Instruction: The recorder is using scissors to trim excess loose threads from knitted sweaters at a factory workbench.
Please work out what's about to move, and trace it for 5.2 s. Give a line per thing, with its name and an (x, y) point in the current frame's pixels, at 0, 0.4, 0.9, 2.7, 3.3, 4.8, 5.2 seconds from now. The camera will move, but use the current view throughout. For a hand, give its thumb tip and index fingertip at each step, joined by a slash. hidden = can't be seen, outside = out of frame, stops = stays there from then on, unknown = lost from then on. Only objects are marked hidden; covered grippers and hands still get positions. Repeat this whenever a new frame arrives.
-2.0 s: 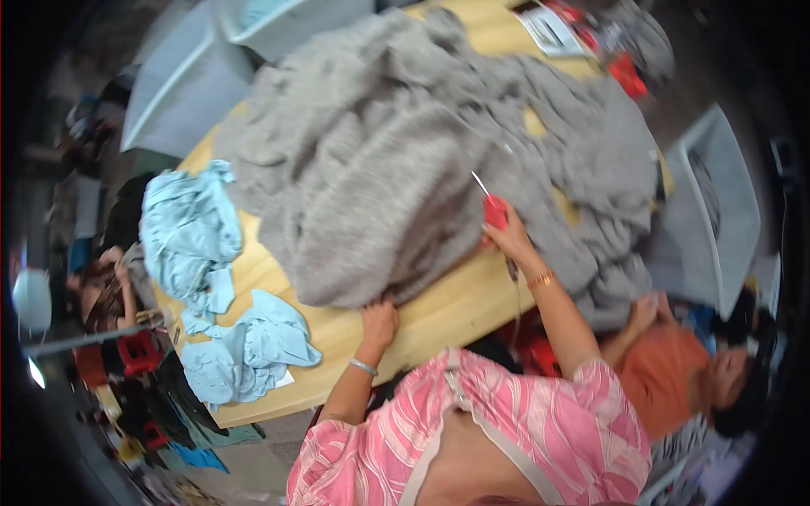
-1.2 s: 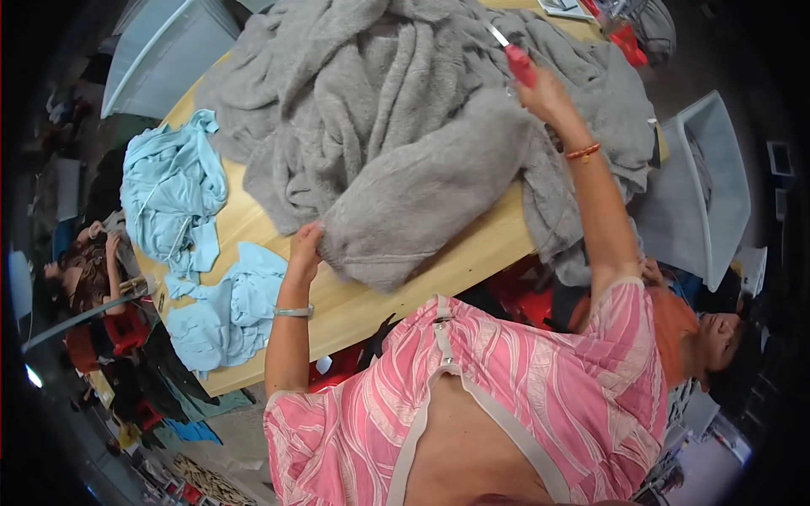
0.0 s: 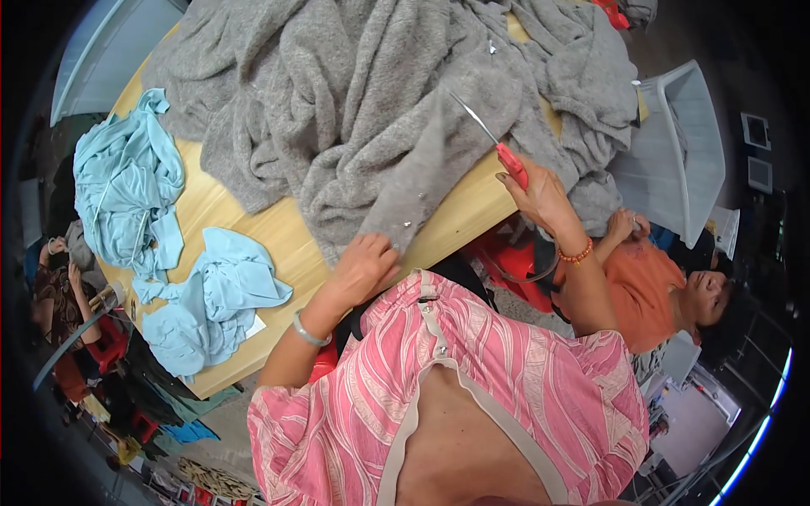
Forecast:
red-handled metal trimming tool: (504, 152) (491, 223) (477, 260) (490, 164) (491, 221) (488, 191) (416, 216)
grey knitted sweater: (399, 152) (419, 145) (399, 157) (419, 187) (420, 196) (414, 204) (413, 207)
left hand: (393, 264)/(395, 251) (427, 187)/(433, 162) (400, 251)/(409, 225) (429, 269)/(430, 260) (429, 267)/(445, 240) (423, 217)/(416, 184) (375, 215)/(362, 189)
right hand: (505, 176)/(511, 161) (497, 243)/(506, 225) (487, 283)/(496, 269) (497, 187)/(498, 156) (486, 251)/(497, 219) (487, 213)/(491, 184) (433, 232)/(434, 214)

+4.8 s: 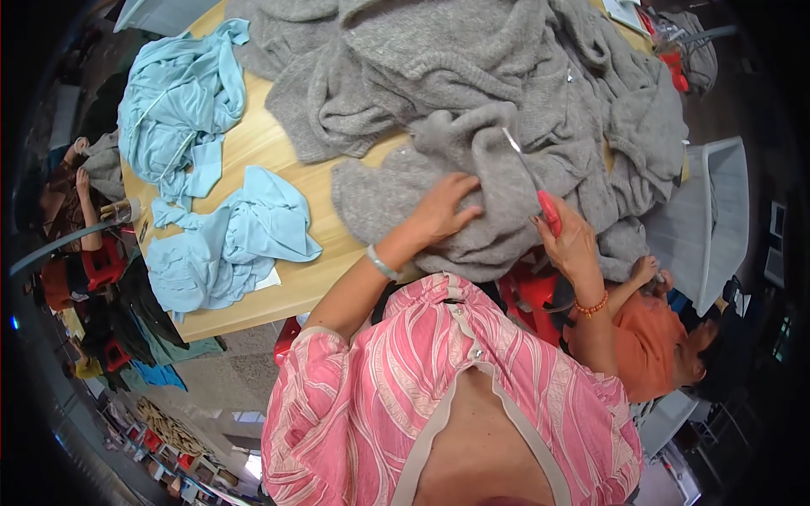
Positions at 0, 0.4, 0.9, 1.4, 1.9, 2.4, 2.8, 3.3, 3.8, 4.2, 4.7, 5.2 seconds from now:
red-handled metal trimming tool: (543, 199) (470, 206) (446, 175) (466, 178) (433, 196) (406, 219) (392, 211) (408, 205) (397, 198) (467, 193) (530, 257) hidden
grey knitted sweater: (468, 196) (462, 204) (462, 205) (452, 201) (450, 189) (450, 185) (445, 178) (445, 186) (440, 179) (447, 199) (459, 193) (549, 194)
left hand: (474, 211)/(475, 178) (423, 201)/(417, 172) (426, 196)/(419, 168) (370, 224)/(365, 200) (373, 220)/(364, 196) (376, 234)/(366, 212) (377, 233)/(368, 209) (385, 205)/(377, 177) (386, 202)/(378, 176) (428, 174)/(421, 146) (412, 227)/(418, 187) (544, 226)/(566, 189)
right hand: (538, 219)/(547, 194) (483, 225)/(487, 208) (460, 196)/(471, 184) (476, 197)/(484, 184) (452, 207)/(461, 197) (430, 228)/(438, 218) (408, 218)/(421, 209) (427, 225)/(437, 212) (417, 217)/(426, 205) (476, 212)/(488, 205) (530, 282)/(538, 280) (549, 251)/(551, 236)

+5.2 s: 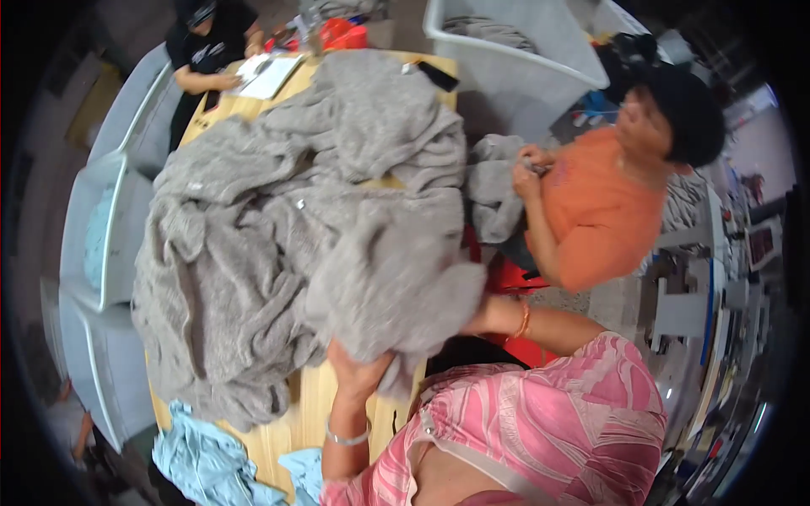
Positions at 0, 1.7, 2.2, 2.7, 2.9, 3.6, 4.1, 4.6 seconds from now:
red-handled metal trimming tool: hidden (376, 261) (387, 301) (429, 327) (430, 346) (429, 336) (435, 317) (436, 318)
grey knitted sweater: (386, 288) (397, 188) stops
grey knitted sweater: (215, 285) (237, 277) (275, 313) (277, 308) (278, 299) (270, 300) stops
left hand: (383, 348)/(359, 314) (204, 429)/(193, 422) (315, 368)/(293, 354) (383, 341)/(368, 319) (385, 340)/(373, 319) (380, 324)/(373, 305) (307, 280)/(286, 265) (383, 335)/(376, 312)
right hand: (432, 317)/(422, 304) (390, 276)/(386, 257) (402, 312)/(388, 293) (442, 335)/(435, 317) (450, 357)/(444, 340) (447, 349)/(448, 336) (450, 328)/(447, 310) (453, 332)/(451, 319)

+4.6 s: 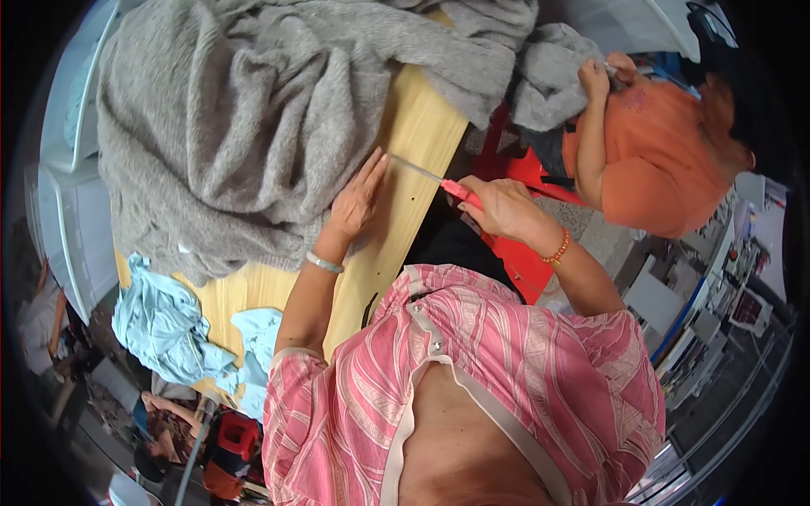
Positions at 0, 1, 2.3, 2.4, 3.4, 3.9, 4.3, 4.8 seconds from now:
red-handled metal trimming tool: (451, 187) (438, 237) (486, 119) (477, 140) (404, 152) (310, 138) (359, 22) (441, 10)
grey knitted sweater: (253, 133) (247, 156) (248, 120) (249, 119) (216, 142) (322, 155) (330, 167) (333, 152)
left hand: (379, 188)/(378, 159) (368, 203)/(362, 180) (374, 140)/(363, 127) (373, 141)/(364, 128) (340, 236)/(342, 230) (379, 243)/(347, 223) (314, 233)/(311, 227) (315, 266)/(308, 260)
right hand: (465, 210)/(468, 194) (457, 256)/(461, 238) (497, 142)/(505, 124) (487, 165)/(493, 146) (416, 179)/(405, 146) (333, 167)/(326, 128) (354, 64)/(371, 49) (440, 35)/(452, 20)

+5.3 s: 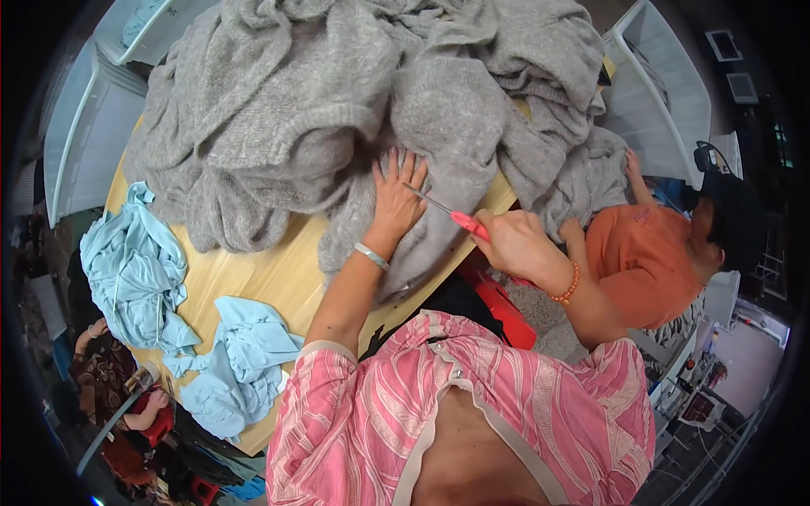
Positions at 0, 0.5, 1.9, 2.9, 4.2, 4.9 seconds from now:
red-handled metal trimming tool: (461, 219) (447, 224) hidden (454, 128) (465, 131) (445, 133)
grey knitted sweater: (424, 164) (417, 182) (567, 62) outside hidden hidden
grey knitted sweater: (285, 95) (285, 95) (285, 95) (285, 95) (283, 55) (261, 74)
left hand: (426, 192)/(423, 159) (387, 234)/(366, 201) (554, 156)/(562, 63) (168, 150)/(184, 143) (305, 97)/(317, 94) (347, 130)/(286, 119)
right hand: (475, 234)/(487, 222) (463, 238)/(469, 225) (629, 83)/(621, 60) (465, 150)/(456, 123) (468, 155)/(462, 129) (455, 150)/(447, 130)

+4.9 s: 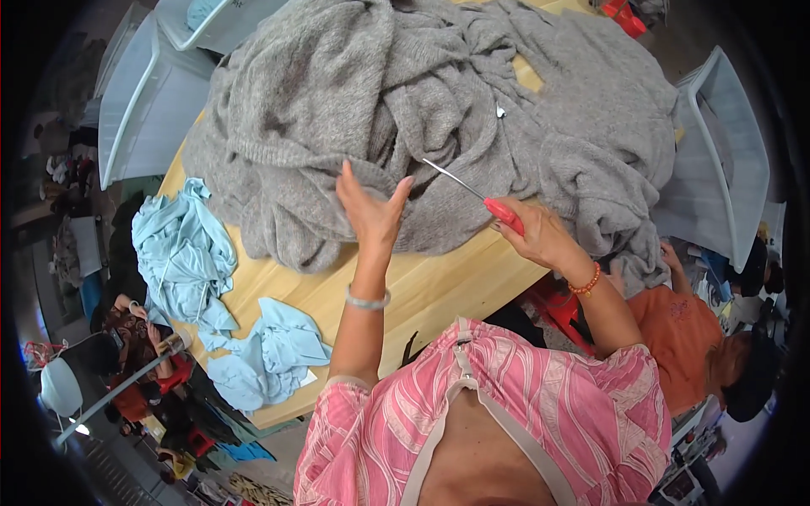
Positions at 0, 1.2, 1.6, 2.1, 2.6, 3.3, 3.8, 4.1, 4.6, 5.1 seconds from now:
red-handled metal trimming tool: (494, 206) (460, 183) (443, 188) (432, 193) (418, 211) (437, 212) (476, 218) (450, 227) hidden hidden
grey knitted sweater: (323, 108) (301, 90) (300, 87) (284, 100) (285, 113) (289, 124) (292, 125) (298, 92) (411, 209) (639, 97)
left hand: (402, 181)/(344, 161) (263, 61)/(252, 54) (361, 124)/(316, 105) (301, 131)/(303, 121) (296, 151)/(303, 142) (323, 164)/(307, 159) (231, 115)/(224, 123) (267, 125)/(271, 118) (315, 403)/(308, 405) (627, 164)/(622, 151)
right hand: (500, 226)/(497, 202) (469, 212)/(464, 181) (453, 211)/(455, 188) (450, 219)/(451, 199) (442, 228)/(445, 210) (454, 232)/(451, 206) (486, 236)/(479, 211) (469, 244)/(461, 224) (495, 194)/(514, 184) (697, 96)/(705, 95)

